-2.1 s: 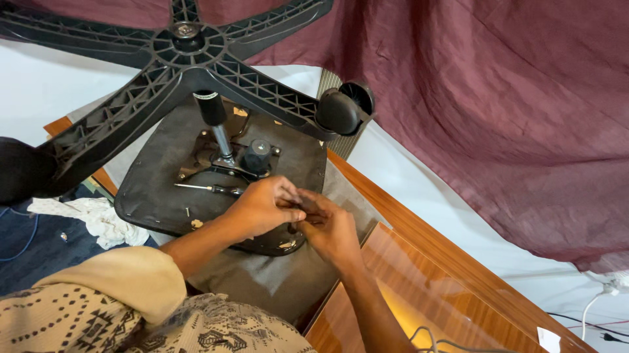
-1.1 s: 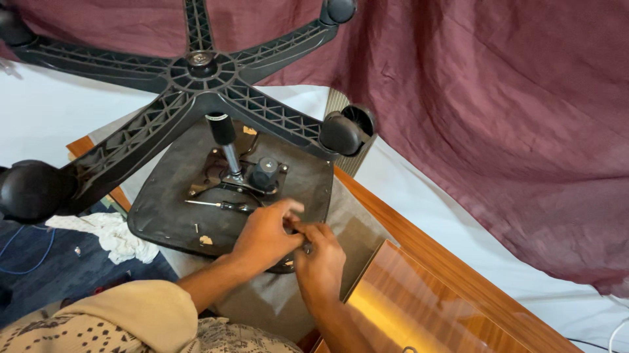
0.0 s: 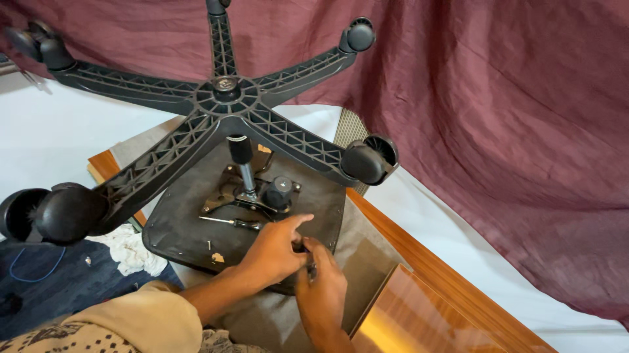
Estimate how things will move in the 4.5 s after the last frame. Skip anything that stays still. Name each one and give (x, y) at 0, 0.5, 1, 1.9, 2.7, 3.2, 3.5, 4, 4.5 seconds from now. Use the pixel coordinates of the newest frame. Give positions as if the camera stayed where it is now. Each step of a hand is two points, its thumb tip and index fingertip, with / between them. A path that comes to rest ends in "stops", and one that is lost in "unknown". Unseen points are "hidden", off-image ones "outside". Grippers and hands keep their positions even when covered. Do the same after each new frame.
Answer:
left hand: (307, 257)/(310, 220) (308, 252)/(313, 215) (319, 260)/(320, 237) (317, 267)/(327, 221) (320, 265)/(319, 212) (316, 270)/(327, 218) (323, 268)/(323, 251) (318, 259)/(318, 231) (317, 264)/(329, 221)
right hand: (304, 266)/(307, 239) (302, 262)/(308, 242) (313, 270)/(316, 247) (312, 275)/(321, 249) (314, 277)/(318, 249) (313, 276)/(322, 242) (314, 272)/(325, 254) (312, 273)/(315, 251) (313, 274)/(319, 251)

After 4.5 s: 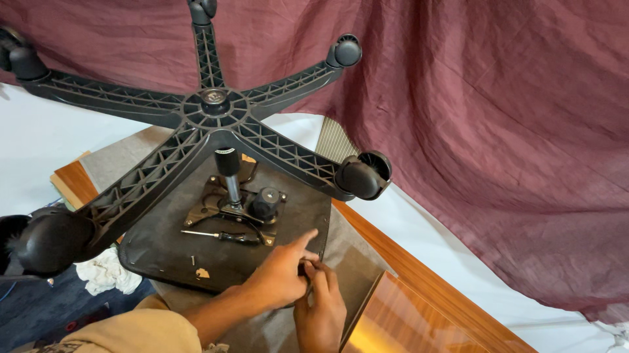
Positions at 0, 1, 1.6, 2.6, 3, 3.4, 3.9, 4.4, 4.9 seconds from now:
left hand: (308, 276)/(318, 232) (302, 275)/(305, 243) (308, 276)/(311, 244) (302, 274)/(305, 233) (300, 269)/(308, 232) (304, 268)/(309, 240) (304, 266)/(307, 236) (299, 271)/(301, 239) (305, 274)/(309, 242)

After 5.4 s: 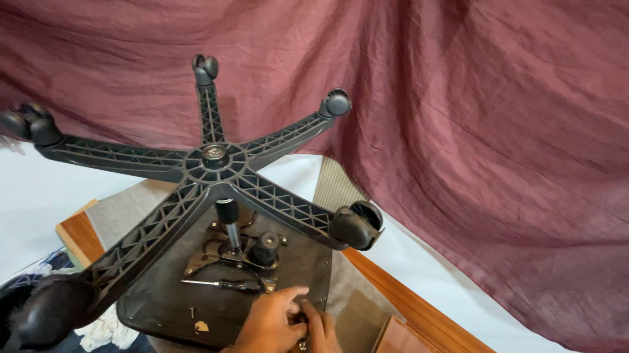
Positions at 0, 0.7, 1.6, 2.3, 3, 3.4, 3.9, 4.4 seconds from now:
left hand: (303, 329)/(306, 287) (293, 326)/(301, 278) (295, 321)/(301, 279) (304, 323)/(298, 289) (293, 319)/(298, 282) (299, 329)/(303, 297) (307, 324)/(308, 292) (302, 320)/(303, 292)

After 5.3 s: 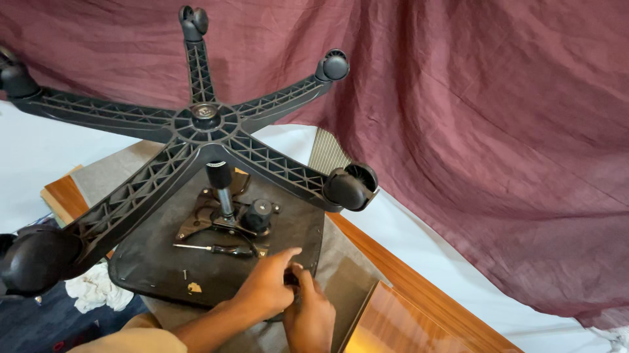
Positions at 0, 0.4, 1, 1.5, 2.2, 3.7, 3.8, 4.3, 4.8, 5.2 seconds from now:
left hand: (295, 285)/(302, 252) (293, 280)/(296, 246) (297, 285)/(304, 248) (294, 286)/(300, 243) (293, 284)/(298, 244) (297, 277)/(297, 241) (296, 280)/(301, 243) (300, 284)/(305, 263) (295, 286)/(300, 247) (304, 286)/(305, 264)
right hand: (289, 292)/(293, 261) (285, 293)/(292, 264) (290, 294)/(300, 266) (287, 296)/(296, 268) (290, 297)/(293, 269) (289, 299)/(296, 271) (289, 301)/(294, 271) (295, 297)/(300, 273) (288, 293)/(290, 266) (304, 292)/(302, 271)

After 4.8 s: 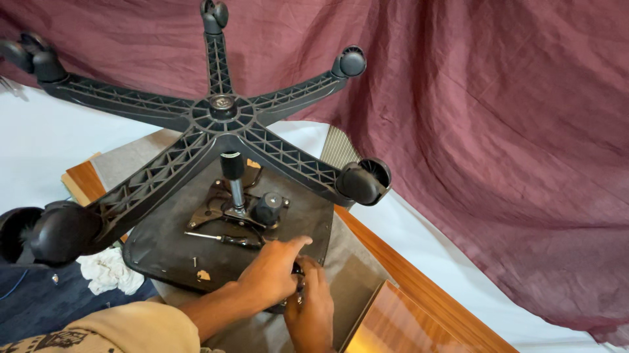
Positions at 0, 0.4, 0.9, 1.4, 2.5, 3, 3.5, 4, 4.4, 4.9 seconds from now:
black-handled hand tool: (298, 275) (305, 274) (306, 274) (297, 273) (314, 266) (315, 268) (313, 273) (306, 266) stops
left hand: (302, 280)/(309, 242) (311, 281)/(314, 259) (315, 280)/(322, 264) (306, 279)/(303, 261) (310, 269)/(310, 258) (302, 266)/(301, 262) (309, 274)/(309, 265) (308, 267)/(303, 252) (311, 270)/(304, 262) (310, 271)/(302, 256)
right hand: (295, 287)/(298, 260) (311, 287)/(311, 265) (311, 285)/(315, 268) (300, 288)/(300, 266) (312, 270)/(304, 252) (304, 273)/(305, 256) (309, 278)/(305, 257) (303, 273)/(302, 261) (308, 280)/(302, 263) (305, 281)/(300, 263)

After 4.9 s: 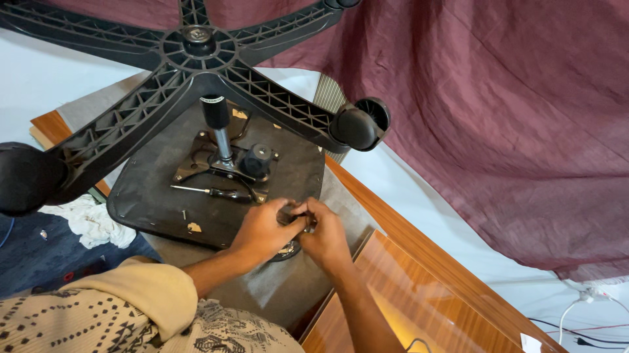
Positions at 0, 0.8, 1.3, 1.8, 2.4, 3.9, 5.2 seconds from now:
black-handled hand tool: (299, 218) (296, 220) (296, 218) (305, 229) (299, 229) (234, 187) (255, 196)
black five-spoke chair base with casters: (199, 48) (199, 48) (199, 48) (199, 48) (199, 48) (219, 56) (220, 60)
left hand: (303, 220)/(294, 206) (302, 220)/(297, 213) (302, 221)/(298, 212) (306, 230)/(306, 224) (300, 230)/(304, 221) (118, 134)/(131, 138) (213, 225)/(203, 213)
right hand: (297, 230)/(292, 213) (298, 229)/(289, 212) (297, 229)/(288, 212) (299, 232)/(303, 215) (294, 235)/(301, 216) (224, 188)/(235, 173) (248, 198)/(263, 190)

